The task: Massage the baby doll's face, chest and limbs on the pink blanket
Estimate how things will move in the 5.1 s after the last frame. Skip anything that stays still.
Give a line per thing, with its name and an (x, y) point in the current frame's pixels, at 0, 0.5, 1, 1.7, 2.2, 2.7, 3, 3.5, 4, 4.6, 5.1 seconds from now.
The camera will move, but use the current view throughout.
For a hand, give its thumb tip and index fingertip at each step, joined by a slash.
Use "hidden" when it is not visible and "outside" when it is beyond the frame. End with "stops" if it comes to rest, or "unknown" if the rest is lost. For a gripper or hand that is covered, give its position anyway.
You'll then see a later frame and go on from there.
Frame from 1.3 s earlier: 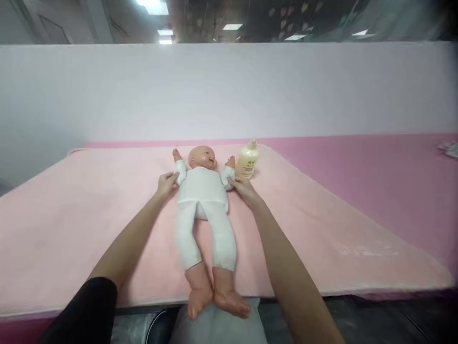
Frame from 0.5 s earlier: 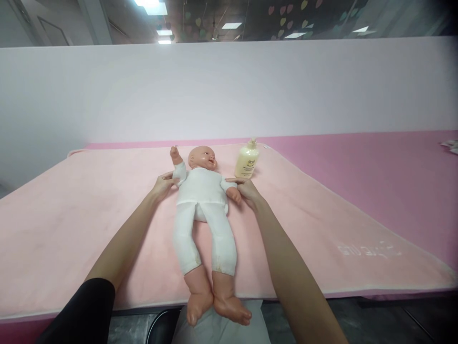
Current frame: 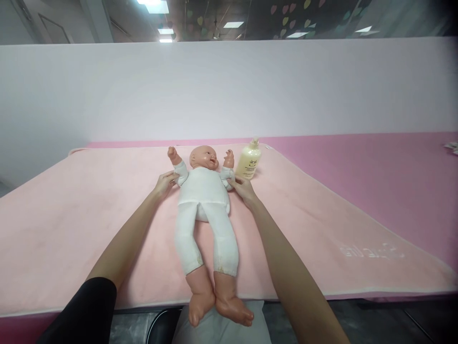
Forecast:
left hand: (180, 176)/(181, 174) (181, 172)/(180, 179) (178, 188)/(183, 181) (182, 173)/(181, 181) (180, 183)/(183, 178) (183, 175)/(183, 180) (182, 183)/(182, 179) (182, 173)/(182, 179) (180, 183)/(182, 179) (187, 177)/(182, 174) (175, 171)/(170, 171)
right hand: (227, 179)/(225, 177) (226, 178)/(226, 180) (234, 188)/(230, 185) (227, 179)/(226, 181) (233, 186)/(229, 184) (227, 179)/(224, 183) (229, 188)/(226, 183) (226, 178)/(225, 181) (232, 187)/(226, 181) (223, 181)/(225, 180) (241, 175)/(247, 171)

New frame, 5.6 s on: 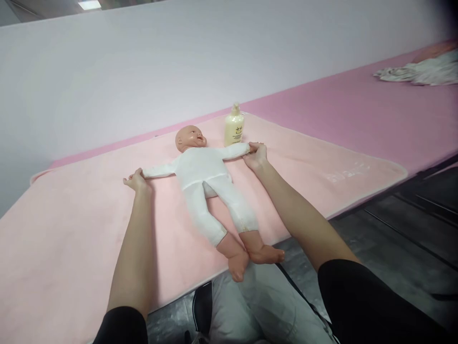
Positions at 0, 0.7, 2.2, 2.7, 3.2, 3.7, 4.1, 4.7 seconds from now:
baby doll with white cloth body: (203, 175) (202, 178) (203, 179) (203, 181) (199, 167) stops
left hand: (141, 170)/(126, 172) (167, 168)/(171, 165) unknown

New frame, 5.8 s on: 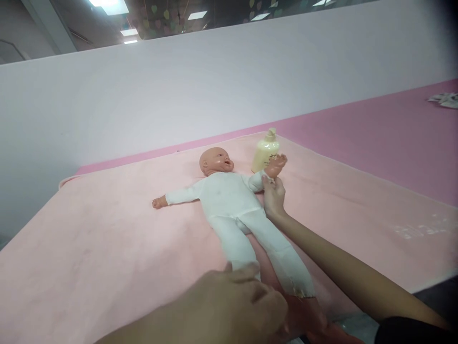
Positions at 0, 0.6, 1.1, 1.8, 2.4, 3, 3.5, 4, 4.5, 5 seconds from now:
left hand: (274, 329)/(268, 317) (229, 241)/(235, 219) (274, 292)/(277, 279) (230, 234)/(237, 228) (260, 328)/(279, 318) (220, 227)/(227, 203) (271, 307)/(279, 283) (255, 274)/(265, 257) (235, 242)/(241, 231) (244, 300)/(260, 291)
right hand: (265, 175)/(265, 174) (250, 181)/(254, 172) (264, 176)/(262, 174) (245, 185)/(248, 173) (278, 174)/(283, 167) (243, 187)/(244, 174) (270, 175)/(272, 172) (265, 176)/(267, 173) (259, 177)/(262, 172) (277, 176)/(287, 169)

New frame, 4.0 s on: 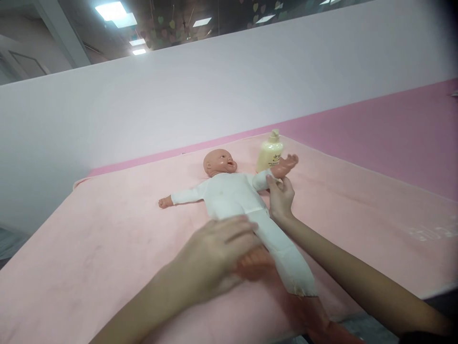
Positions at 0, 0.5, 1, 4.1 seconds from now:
left hand: (254, 266)/(264, 250) (237, 238)/(242, 228) (244, 291)/(260, 283) (187, 191)/(178, 188)
right hand: (268, 176)/(271, 173) (262, 177)/(266, 172) (280, 176)/(292, 169) (261, 185)/(265, 195)

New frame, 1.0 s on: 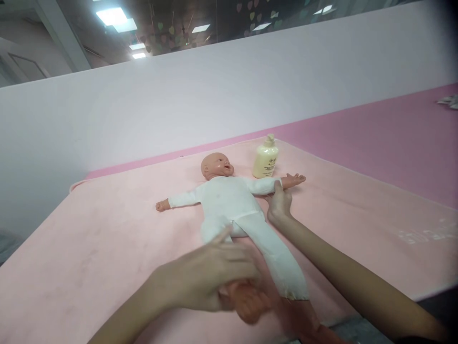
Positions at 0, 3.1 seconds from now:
left hand: (238, 295)/(253, 287) (184, 194)/(176, 192)
right hand: (275, 180)/(287, 173) (256, 189)/(261, 199)

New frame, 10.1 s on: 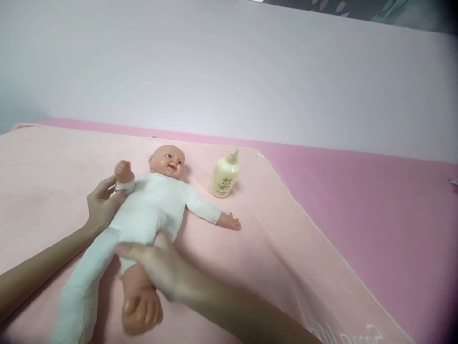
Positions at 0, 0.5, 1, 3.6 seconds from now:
left hand: (125, 190)/(121, 176) (129, 191)/(127, 179) (116, 185)/(110, 176) (124, 196)/(128, 186)

